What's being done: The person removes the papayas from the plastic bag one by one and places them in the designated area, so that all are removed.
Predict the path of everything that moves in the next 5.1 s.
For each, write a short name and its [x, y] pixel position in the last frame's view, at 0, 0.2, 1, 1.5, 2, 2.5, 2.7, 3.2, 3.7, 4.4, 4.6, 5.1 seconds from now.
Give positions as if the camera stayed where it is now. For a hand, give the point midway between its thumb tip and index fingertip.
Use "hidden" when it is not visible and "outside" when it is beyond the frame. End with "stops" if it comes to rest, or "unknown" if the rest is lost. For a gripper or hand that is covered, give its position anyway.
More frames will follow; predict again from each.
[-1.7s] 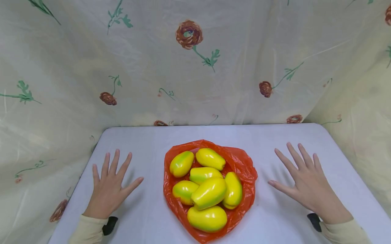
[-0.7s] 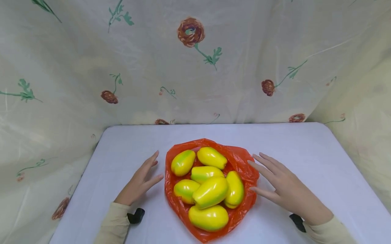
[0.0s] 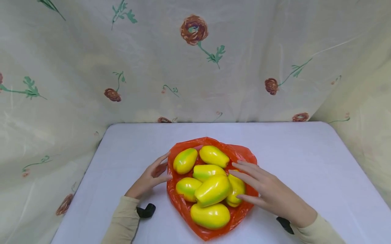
yellow-green papaya: [213, 190] [213, 190] [211, 192] [209, 193] [211, 192] [213, 187] [215, 183] [223, 176] [238, 164] [257, 155] [260, 154] [266, 153]
right hand: [236, 182] [230, 185] [218, 192] [214, 197] [216, 194] [219, 187] [221, 183] [229, 173] [243, 162] [260, 153] [264, 152] [268, 152]

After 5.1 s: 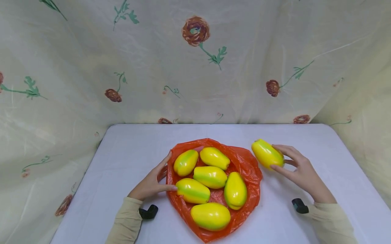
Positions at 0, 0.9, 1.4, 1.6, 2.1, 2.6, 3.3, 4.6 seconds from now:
right hand: [269, 154] [271, 157] [271, 156] [271, 157] [271, 157] [271, 155] [256, 154] [221, 168]

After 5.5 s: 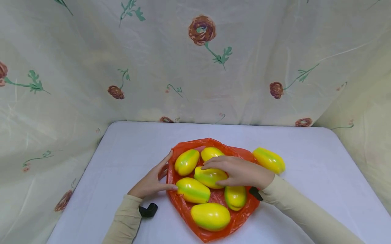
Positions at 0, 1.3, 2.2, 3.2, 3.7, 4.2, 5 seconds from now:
yellow-green papaya: [211, 177] [209, 177] [211, 177] [215, 172] [220, 169] [229, 164] [246, 165]
right hand: [212, 173] [210, 177] [213, 177] [218, 172] [223, 168] [231, 165] [248, 165]

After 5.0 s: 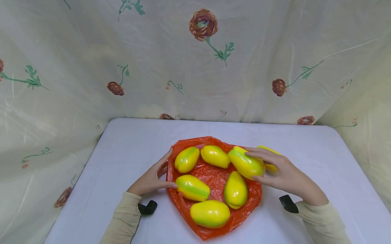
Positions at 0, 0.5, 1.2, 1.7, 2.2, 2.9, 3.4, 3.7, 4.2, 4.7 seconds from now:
yellow-green papaya: [247, 163] [256, 167] [265, 171] [271, 175] [274, 182] stops
right hand: [249, 163] [257, 167] [266, 171] [270, 174] [272, 180] [270, 182] [271, 183] [271, 183] [273, 181] [275, 177]

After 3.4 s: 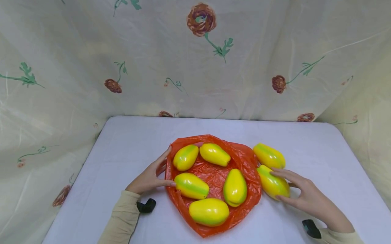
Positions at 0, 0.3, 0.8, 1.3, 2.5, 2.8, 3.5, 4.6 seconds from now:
right hand: [270, 181] [270, 181] [273, 179] [274, 175] [246, 176] [240, 178] [234, 185] [227, 187]

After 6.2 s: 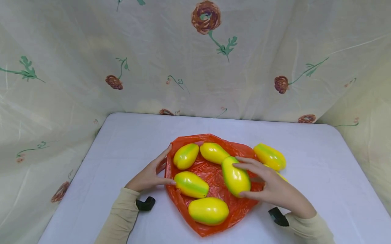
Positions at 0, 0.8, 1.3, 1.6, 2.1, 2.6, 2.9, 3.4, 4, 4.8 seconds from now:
yellow-green papaya: [236, 177] [252, 168] [268, 165] [274, 166] [284, 168] [293, 170] [299, 171] [303, 173] [299, 174] [297, 174]
right hand: [237, 176] [252, 168] [267, 166] [273, 166] [281, 167] [289, 169] [293, 171] [296, 171] [290, 170] [290, 170]

